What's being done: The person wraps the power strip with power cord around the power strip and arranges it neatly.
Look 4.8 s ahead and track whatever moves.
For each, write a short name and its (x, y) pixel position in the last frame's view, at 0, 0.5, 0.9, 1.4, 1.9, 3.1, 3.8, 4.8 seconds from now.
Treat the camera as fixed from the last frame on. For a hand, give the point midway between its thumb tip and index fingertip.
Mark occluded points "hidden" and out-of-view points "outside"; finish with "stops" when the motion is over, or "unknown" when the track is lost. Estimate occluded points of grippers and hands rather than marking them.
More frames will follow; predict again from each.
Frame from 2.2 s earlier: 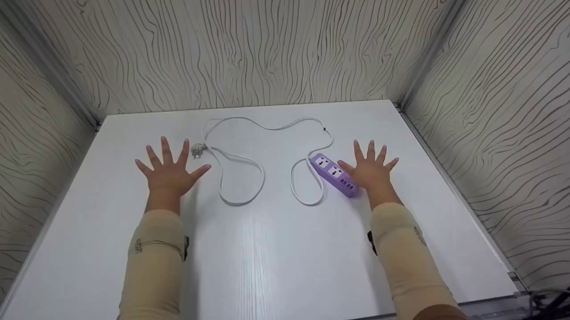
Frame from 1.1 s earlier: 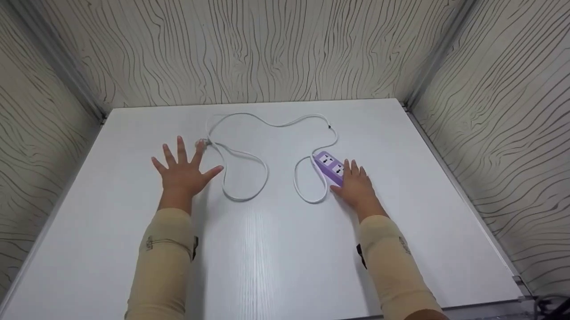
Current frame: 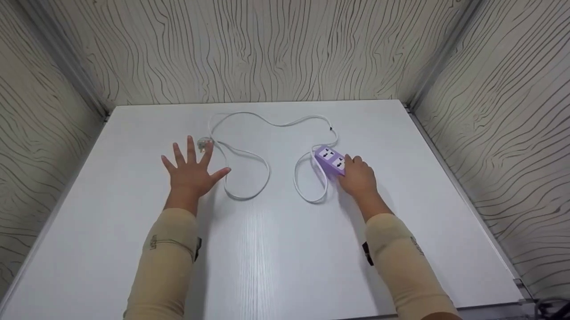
purple power strip with white cord: (337, 164) (322, 158) (308, 159) (303, 160) (302, 159) (306, 155) (295, 154) (279, 159)
left hand: (227, 164) (250, 168) unknown
right hand: (350, 173) (337, 167) (325, 170) (320, 171) unknown

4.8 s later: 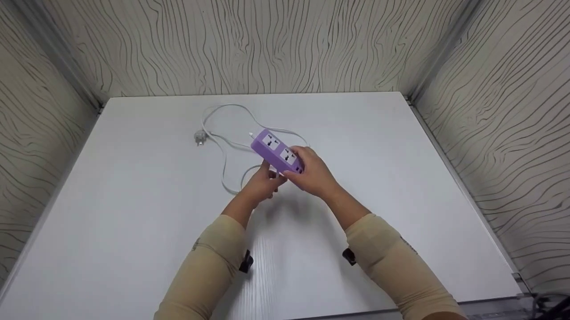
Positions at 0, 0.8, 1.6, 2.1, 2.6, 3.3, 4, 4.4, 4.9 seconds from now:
purple power strip with white cord: (278, 153) (291, 168) (291, 179) (289, 167) (289, 144) (314, 134) (324, 134) (333, 134) (338, 134)
left hand: (287, 172) (283, 186) (279, 168) (269, 162) (276, 167) (282, 181) (281, 186) (279, 188) (275, 186)
right hand: (293, 167) (307, 174) (305, 185) (303, 176) (305, 155) (331, 149) (341, 151) (346, 151) (352, 152)

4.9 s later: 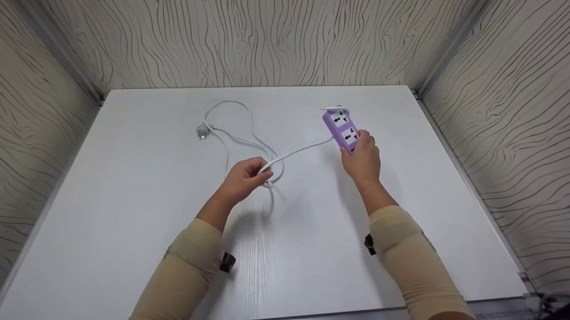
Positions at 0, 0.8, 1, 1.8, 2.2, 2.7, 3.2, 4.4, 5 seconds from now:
purple power strip with white cord: (343, 130) (331, 145) (321, 156) (302, 186) (296, 190) (293, 180) (287, 166) (312, 123) (325, 124)
left hand: (278, 183) (276, 165) (277, 158) (269, 137) (262, 138) (260, 146) (270, 160) (273, 168) (272, 173)
right hand: (357, 148) (349, 159) (339, 166) (320, 189) (315, 194) (309, 187) (304, 177) (329, 140) (341, 141)

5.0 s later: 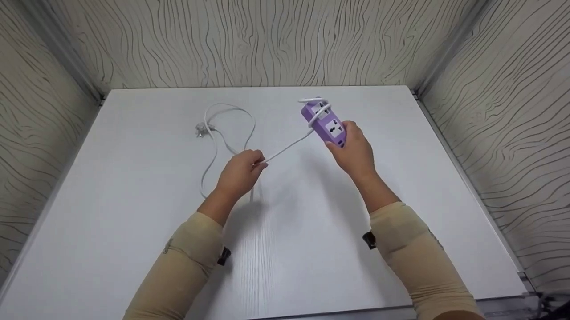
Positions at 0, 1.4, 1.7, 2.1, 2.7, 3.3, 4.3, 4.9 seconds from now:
purple power strip with white cord: (325, 124) (301, 163) (296, 172) (293, 181) (292, 180) (289, 174) (290, 172) (303, 146)
left hand: (272, 173) (291, 167) (289, 164) (284, 160) (280, 162) (283, 156) (278, 149) (277, 178)
right hand: (341, 141) (320, 172) (316, 180) (311, 185) (307, 185) (301, 177) (297, 179) (314, 155)

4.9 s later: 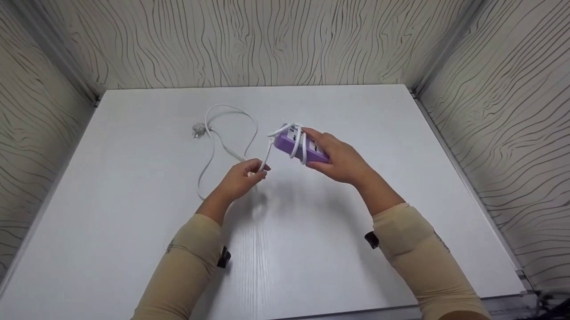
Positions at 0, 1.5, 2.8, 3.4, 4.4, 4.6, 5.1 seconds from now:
purple power strip with white cord: (301, 147) (368, 108) (304, 146) (315, 130) (315, 131) (318, 132) (327, 137)
left hand: (274, 179) (206, 161) (281, 138) (293, 155) (310, 178) (309, 181) (301, 182)
right hand: (312, 155) (376, 118) (315, 157) (327, 141) (328, 144) (335, 149) (344, 153)

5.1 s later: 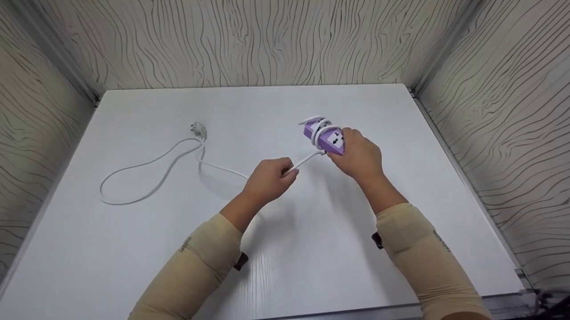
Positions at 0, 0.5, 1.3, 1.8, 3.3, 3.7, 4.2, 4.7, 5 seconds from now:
purple power strip with white cord: (326, 136) (320, 150) (311, 168) (306, 176) (302, 157) (296, 143) stops
left hand: (300, 182) (294, 177) (292, 161) (295, 155) (291, 154) (293, 167) (295, 165) (306, 164) (301, 160)
right hand: (343, 152) (337, 162) (327, 174) (321, 181) (316, 168) (311, 157) stops

